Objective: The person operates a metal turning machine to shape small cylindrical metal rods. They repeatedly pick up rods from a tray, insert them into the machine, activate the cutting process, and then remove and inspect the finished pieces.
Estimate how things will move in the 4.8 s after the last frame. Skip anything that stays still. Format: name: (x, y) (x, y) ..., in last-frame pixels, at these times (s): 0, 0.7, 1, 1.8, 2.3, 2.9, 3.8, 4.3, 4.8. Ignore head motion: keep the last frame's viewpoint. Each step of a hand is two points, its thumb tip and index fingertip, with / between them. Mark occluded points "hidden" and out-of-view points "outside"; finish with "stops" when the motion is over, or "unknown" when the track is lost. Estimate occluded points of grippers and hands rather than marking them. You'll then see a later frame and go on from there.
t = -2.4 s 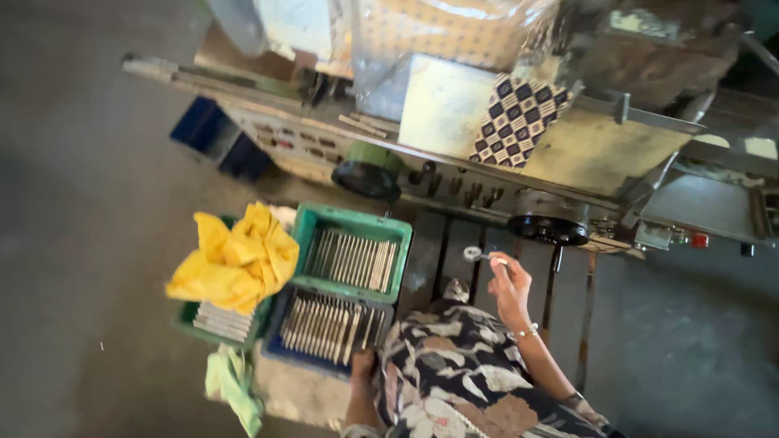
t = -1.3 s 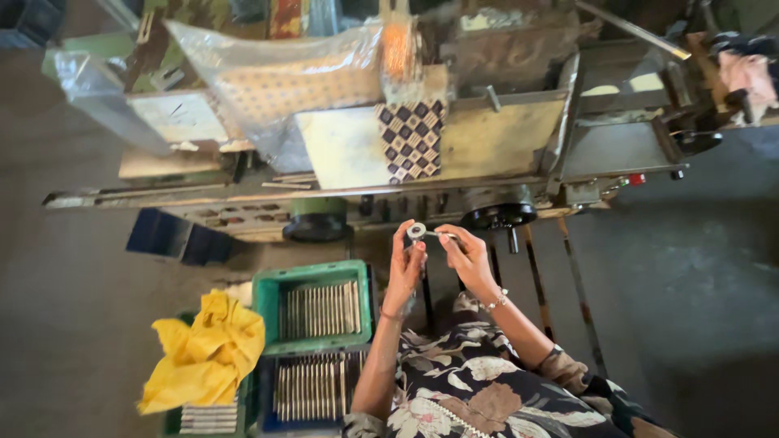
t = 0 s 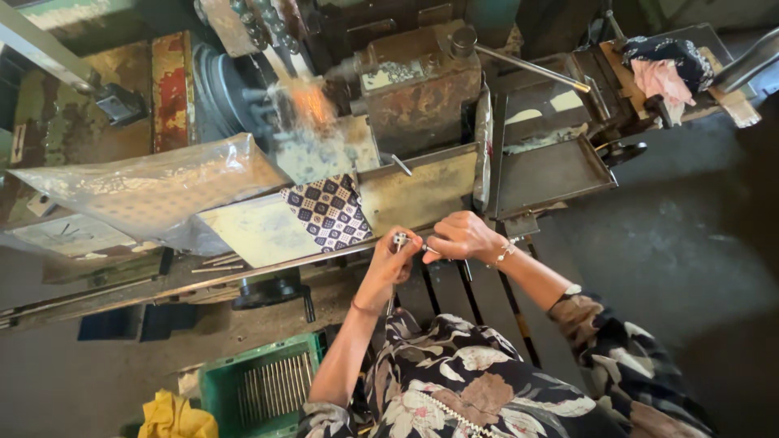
ring-shaped metal drive dog: (402, 241) (356, 244) (383, 230) (383, 230) (389, 237) (374, 228) (378, 146) (303, 108) (280, 112)
small steel rod: (391, 298) (364, 288) (392, 281) (382, 283) hidden hidden (372, 196) (327, 126) (316, 123)
small steel rod: hidden hidden hidden hidden hidden hidden (297, 82) (297, 82) (290, 100)
long steel tailstock lever: (531, 67) (531, 67) (531, 67) (531, 67) (531, 67) (531, 67) (531, 67) (534, 82) (533, 78)
small metal wrench: hidden hidden (411, 230) (412, 230) (414, 240) (406, 242) (402, 157) hidden hidden
left hand: (419, 241)/(415, 245) (372, 233)/(362, 241) (395, 225)/(390, 232) (402, 227)/(395, 231) (409, 232)/(397, 230) (396, 228)/(385, 226) (381, 140)/(382, 144) (304, 82)/(291, 84) (295, 86)/(285, 96)
right hand: (425, 261)/(440, 242) (510, 156)/(508, 150) (419, 243)/(428, 233) (414, 239)/(427, 232) (414, 244)/(422, 240) (398, 258)/(409, 256) (412, 164)/(433, 171) (573, 77)/(589, 101) (590, 73)/(594, 90)

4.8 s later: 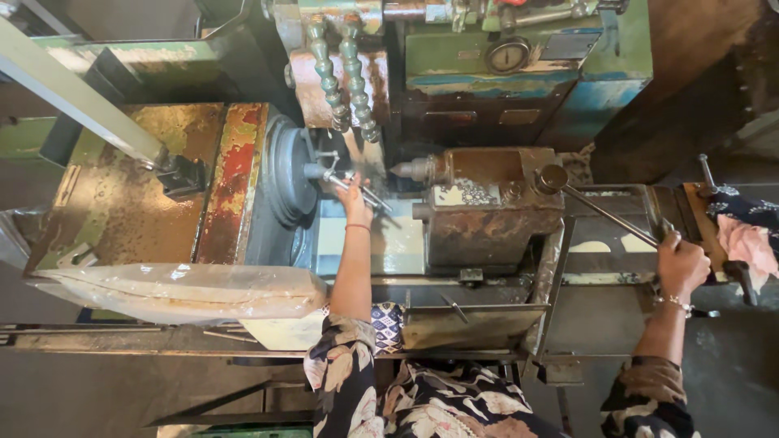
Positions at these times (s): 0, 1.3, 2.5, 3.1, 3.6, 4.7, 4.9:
ring-shaped metal drive dog: (329, 174) (323, 180) (261, 426) (402, 418) outside outside outside
small steel rod: (368, 197) (363, 170) (360, 168) hidden hidden hidden hidden
small steel rod: (351, 186) (338, 186) hidden (422, 392) (413, 416) hidden hidden
small metal wrench: hidden hidden (460, 266) (442, 370) (442, 400) hidden hidden
left hand: (357, 160)/(343, 166) (342, 156)/(335, 166) (278, 389)/(281, 405) (396, 354)/(399, 357) (372, 385)/(371, 385) outside (299, 428)/outside
right hand: (675, 226)/(674, 241) (661, 275)/(660, 281) (443, 267)/(461, 272) (438, 376)/(444, 375) (441, 405)/(448, 404) (438, 299)/(443, 293) (341, 428)/(340, 431)

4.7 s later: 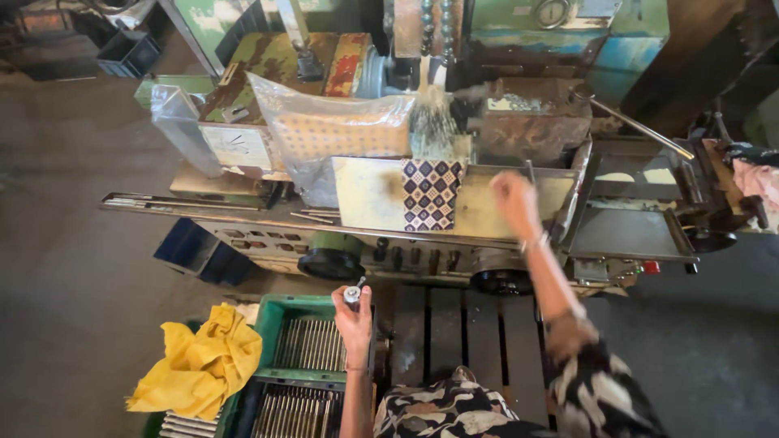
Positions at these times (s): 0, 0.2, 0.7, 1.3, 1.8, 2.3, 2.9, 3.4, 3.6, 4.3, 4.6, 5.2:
ring-shaped metal drive dog: (353, 293) (354, 297) (343, 324) (336, 308) (419, 281) (448, 306) (438, 321) (442, 324) (437, 319) (454, 295) (481, 282) (491, 276)
small steel rod: hidden hidden hidden hidden hidden hidden hidden hidden hidden (390, 340) (474, 313) (489, 279)
left hand: (364, 289)/(357, 292) (367, 283)/(365, 295) (357, 304)/(347, 323) (338, 299)/(349, 309) (357, 341)/(358, 334) (355, 346)/(353, 343) (378, 405)/(376, 417) (387, 407)/(381, 419) (385, 396)/(378, 406) (392, 300)/(397, 287) (483, 294)/(481, 275) (515, 280)/(506, 271)
right hand: (488, 188)/(492, 187) (402, 281)/(401, 287) (370, 300)/(365, 308) (353, 302)/(353, 294) (438, 288)/(436, 280) (468, 312)/(466, 306) (454, 327)/(452, 322) (455, 330)/(454, 324) (450, 327)/(449, 319) (473, 302)/(470, 296) (505, 294)/(501, 287) (525, 275)/(520, 294)

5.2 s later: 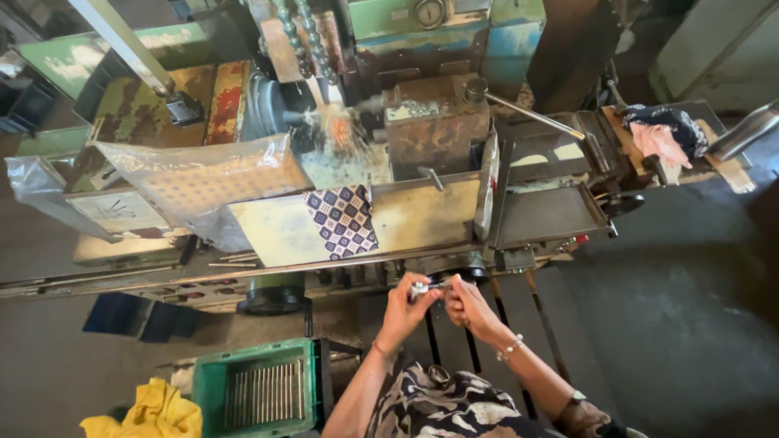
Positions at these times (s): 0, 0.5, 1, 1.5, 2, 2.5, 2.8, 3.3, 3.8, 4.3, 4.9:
ring-shaped metal drive dog: (419, 290) (408, 262) (374, 233) (371, 225) (399, 150) (327, 130) (325, 132) (315, 115) (308, 127) stops
small steel rod: (414, 296) (403, 266) (367, 264) (361, 264) (377, 188) (344, 140) (345, 138) (346, 115) (336, 121) (334, 118) (332, 110)
small metal wrench: hidden hidden (405, 248) (400, 238) (431, 175) hidden hidden hidden hidden hidden hidden
left hand: (438, 292)/(429, 283) (427, 259)/(421, 260) (394, 237)/(390, 238) (391, 228)/(384, 229) (406, 154)/(405, 156) (335, 115)/(323, 110) (332, 116)/(323, 116) (338, 110)/(323, 114) (329, 116)/(316, 123) (323, 115)/(308, 124) (313, 103)/(307, 110)
right hand: (454, 279)/(453, 299) (431, 272)/(443, 266) (397, 258)/(411, 254) (397, 253)/(414, 250) (432, 180)/(448, 182) (568, 131)/(578, 150) (571, 136)/(578, 152) (582, 127)/(585, 140) (583, 127)/(586, 140) (576, 134)/(583, 155) (592, 198)/(579, 220)

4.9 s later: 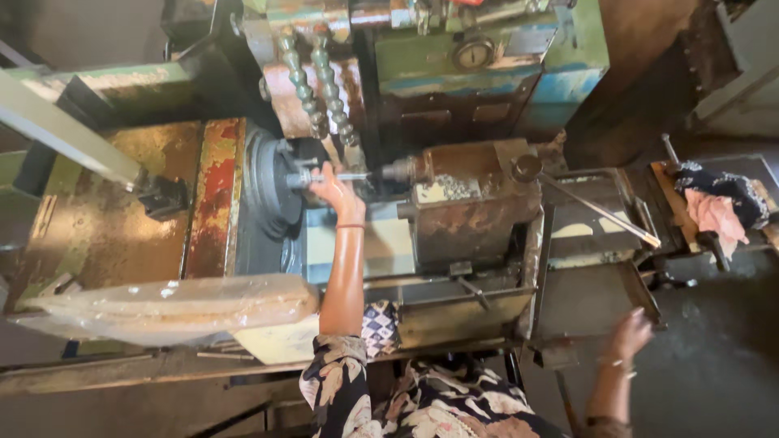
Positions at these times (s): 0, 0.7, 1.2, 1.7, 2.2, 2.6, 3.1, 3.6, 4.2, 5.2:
ring-shaped metal drive dog: (312, 179) (292, 351) (287, 421) (406, 394) outside outside outside outside outside outside
small steel rod: (331, 183) (321, 371) hidden hidden hidden outside outside outside stops
left hand: (322, 157)/(313, 163) (305, 339)/(308, 349) (302, 403)/(289, 410) (425, 375)/(416, 399) (360, 430)/outside outside outside outside outside outside
right hand: (648, 289)/(627, 308) (554, 344)/(553, 353) (463, 355)/(457, 362) (446, 372)/(439, 382) (390, 430)/(377, 432) outside outside outside outside outside

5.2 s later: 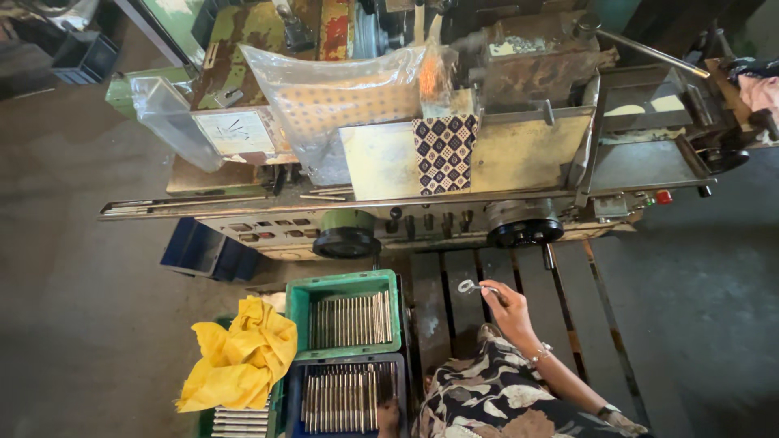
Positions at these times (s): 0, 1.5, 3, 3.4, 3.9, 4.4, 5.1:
ring-shaped metal drive dog: (469, 287) (520, 257) (516, 205) (506, 205) (420, 238) (403, 220) (419, 75)
small steel rod: (394, 384) (523, 256) (514, 211) (504, 209) (434, 277) (439, 191) (444, 88)
long steel tailstock lever: (652, 52) (652, 52) (652, 52) (652, 52) (652, 52) (652, 52) (638, 72)
small metal wrench: hidden hidden (557, 218) (546, 212) (506, 235) (589, 149) hidden
left hand: (402, 377)/(397, 390) (535, 267)/(529, 244) (538, 206)/(524, 206) (528, 202)/(518, 204) (414, 237)/(417, 239) (415, 226)/(403, 217) (425, 53)/(421, 58)
right hand: (485, 292)/(482, 286) (532, 236)/(548, 255) (562, 236)/(552, 239) (549, 225)/(543, 232) (501, 240)/(523, 245) (582, 140)/(591, 159) (677, 70)/(685, 93)

